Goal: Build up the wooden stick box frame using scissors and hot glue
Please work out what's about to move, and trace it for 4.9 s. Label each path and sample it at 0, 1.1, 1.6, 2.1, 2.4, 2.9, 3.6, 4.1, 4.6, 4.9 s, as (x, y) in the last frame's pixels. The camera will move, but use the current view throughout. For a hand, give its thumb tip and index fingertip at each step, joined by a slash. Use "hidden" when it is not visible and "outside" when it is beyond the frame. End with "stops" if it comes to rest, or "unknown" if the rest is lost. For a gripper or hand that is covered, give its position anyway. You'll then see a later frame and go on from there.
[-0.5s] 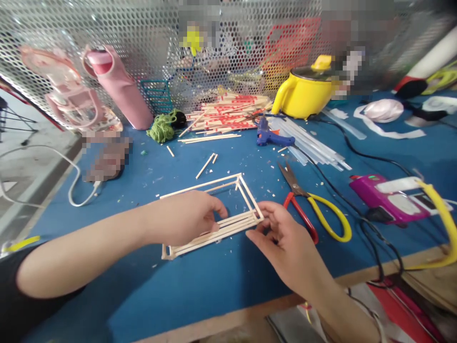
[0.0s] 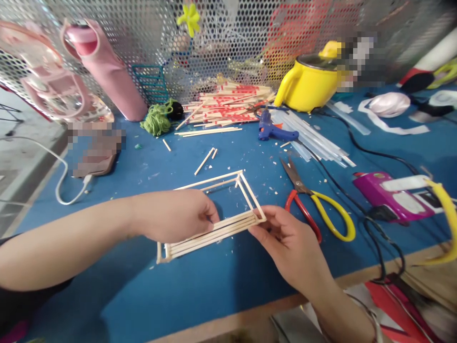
thin wooden stick: (218, 224) (220, 225) (218, 214) (213, 171) (214, 128) (208, 137) (208, 139) (211, 139) (224, 133) (214, 93)
blue hot glue gun: (272, 130) (272, 130) (272, 130) (271, 121) (320, 97) (356, 124) (349, 125) (352, 127) (432, 64) (405, 93)
left hand: (213, 228)/(206, 241) (218, 231)/(207, 245) (218, 215)/(211, 233) (222, 174)/(207, 194) (215, 128)/(222, 138) (210, 136)/(223, 143) (208, 138)/(222, 143) (212, 138)/(226, 143) (227, 133)/(235, 139) (218, 78)/(216, 94)
right hand: (252, 225)/(251, 215) (252, 225)/(253, 201) (315, 163)/(310, 151) (270, 125)/(273, 117) (313, 104)/(298, 116) (373, 128)/(329, 135) (358, 132)/(329, 148) (365, 132)/(332, 145) outside/(399, 78) (418, 107)/(367, 118)

